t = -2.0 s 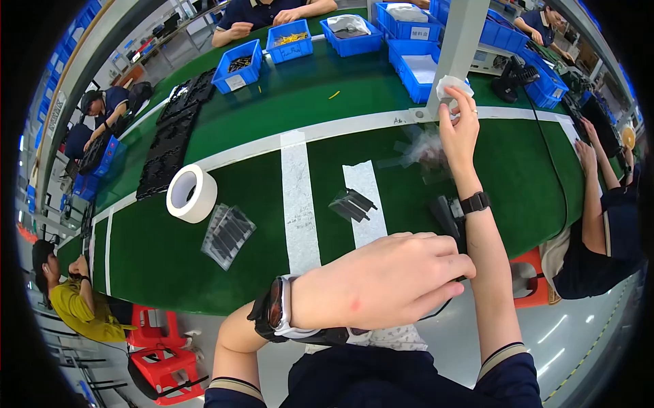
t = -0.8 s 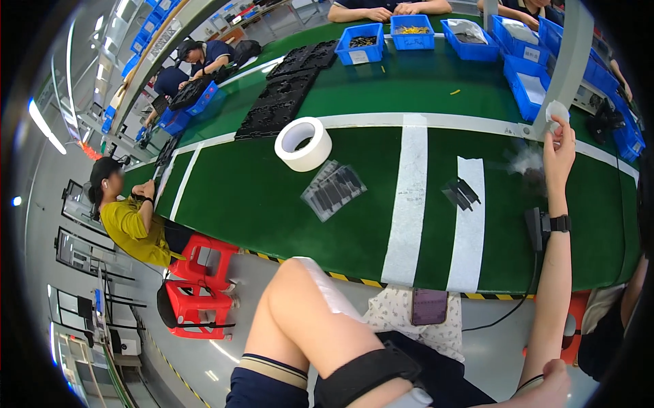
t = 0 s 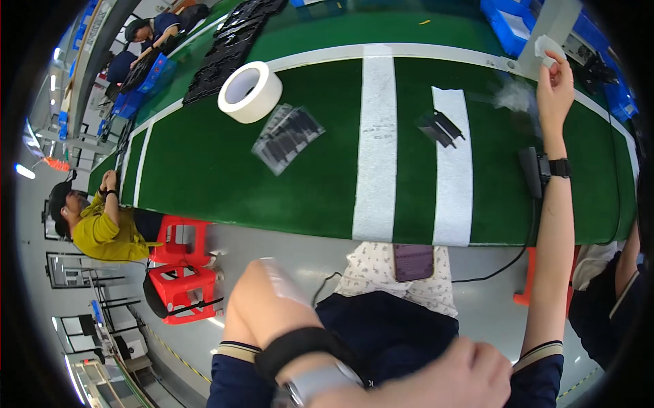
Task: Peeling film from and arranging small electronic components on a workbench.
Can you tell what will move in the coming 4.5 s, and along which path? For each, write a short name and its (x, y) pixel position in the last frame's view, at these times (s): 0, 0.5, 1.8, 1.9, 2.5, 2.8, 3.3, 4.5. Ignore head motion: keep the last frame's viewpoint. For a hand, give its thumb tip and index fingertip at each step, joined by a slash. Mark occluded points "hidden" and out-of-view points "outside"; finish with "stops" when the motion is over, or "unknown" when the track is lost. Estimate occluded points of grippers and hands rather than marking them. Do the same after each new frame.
purple smartphone: (414, 261) (414, 261) (414, 261) (414, 261) (415, 270) (413, 272) stops
left hand: (466, 388)/(480, 361) (429, 97)/(412, 100) (429, 129)/(423, 117) (430, 129)/(424, 118) (434, 123)/(426, 113) stops
right hand: (542, 64)/(543, 51) (541, 62)/(542, 50) (512, 69)/(513, 61) (514, 69)/(516, 61) (433, 285)/(436, 269) (407, 274)/(420, 243) (407, 278)/(416, 251) (413, 273)/(416, 251)

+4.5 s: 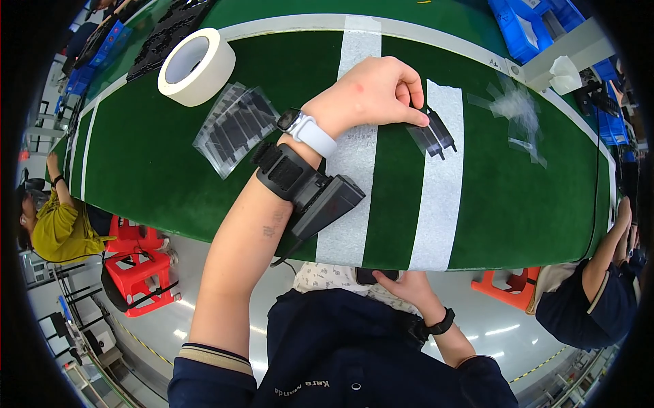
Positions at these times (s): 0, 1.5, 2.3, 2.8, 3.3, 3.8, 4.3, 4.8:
right hand: (376, 274)/(379, 251) (363, 261)/(373, 237) (376, 270)/(378, 248) (371, 271)/(375, 248) (377, 276)/(378, 254) (373, 273)/(375, 254) (389, 273)/(389, 255) (386, 275)/(383, 257)

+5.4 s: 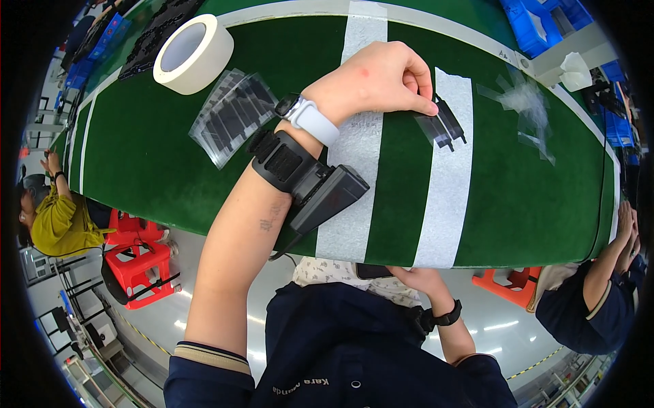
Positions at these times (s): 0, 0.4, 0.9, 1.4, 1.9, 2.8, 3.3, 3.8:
right hand: (384, 268)/(384, 248) (397, 259)/(396, 240) (395, 259)/(398, 240) (392, 268)/(391, 252) (391, 270)/(389, 255) (382, 267)/(384, 245) (381, 268)/(381, 247) (388, 261)/(387, 245)

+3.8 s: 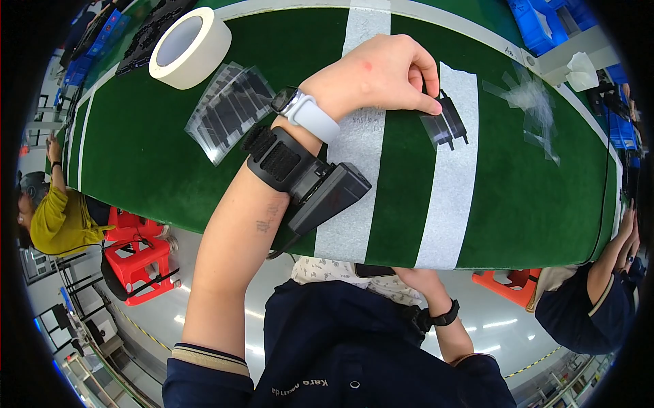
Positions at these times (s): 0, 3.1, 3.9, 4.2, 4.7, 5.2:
right hand: (388, 259)/(387, 242) (368, 247)/(375, 228) (375, 264)/(376, 248) (376, 264)/(376, 248) (379, 263)/(379, 248) (381, 260)/(381, 241)

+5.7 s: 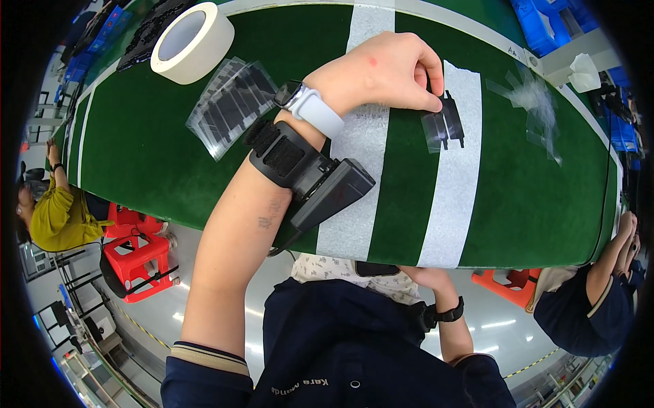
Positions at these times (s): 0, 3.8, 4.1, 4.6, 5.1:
right hand: (393, 265)/(391, 248) (395, 263)/(393, 244) (400, 257)/(397, 239) (407, 243)/(413, 217) (397, 235)/(404, 209)

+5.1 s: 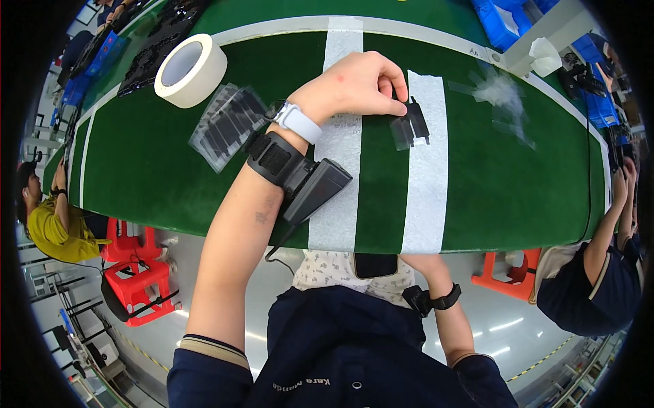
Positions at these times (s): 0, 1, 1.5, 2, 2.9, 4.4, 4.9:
purple smartphone: (376, 265) (376, 265) (364, 264) (363, 265) (362, 265) (369, 267) (369, 267)
right hand: (389, 238)/(393, 214) (383, 231)/(389, 206) (375, 260)/(373, 238) (363, 263)/(367, 245) (367, 259)/(371, 244) (381, 263)/(377, 247) (383, 263)/(379, 246)

